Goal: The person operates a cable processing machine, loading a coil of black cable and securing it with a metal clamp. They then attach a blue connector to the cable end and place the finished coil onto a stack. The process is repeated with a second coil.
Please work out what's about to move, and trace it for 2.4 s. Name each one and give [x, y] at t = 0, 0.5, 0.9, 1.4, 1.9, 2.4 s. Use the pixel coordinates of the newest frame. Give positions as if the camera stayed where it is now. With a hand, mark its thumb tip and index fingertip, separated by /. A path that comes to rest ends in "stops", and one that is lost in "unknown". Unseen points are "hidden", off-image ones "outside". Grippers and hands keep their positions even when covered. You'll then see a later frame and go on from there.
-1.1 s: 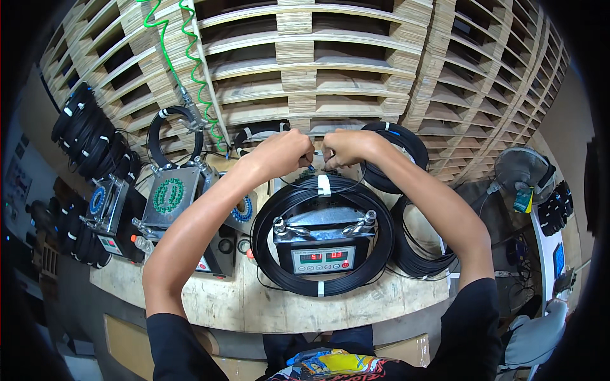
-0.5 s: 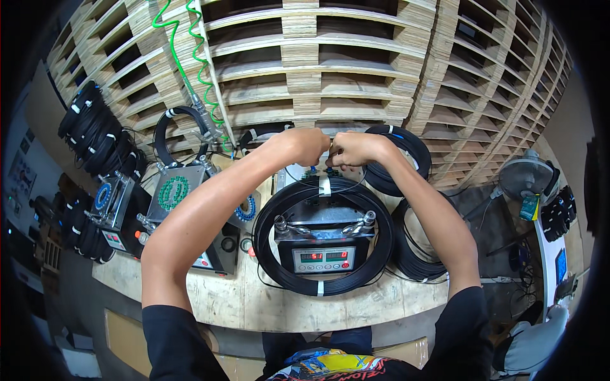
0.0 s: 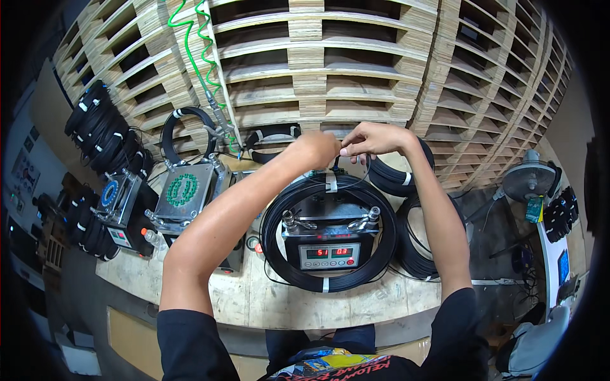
left hand: [325, 160]/[327, 157] [326, 157]/[330, 148] [324, 159]/[330, 155] [327, 159]/[333, 155] [326, 162]/[330, 157] [325, 135]/[319, 131]
right hand: [342, 152]/[344, 157] [343, 146]/[344, 135] [362, 137]/[361, 140] [364, 143]/[361, 136] [362, 141]/[358, 137] [374, 147]/[381, 131]

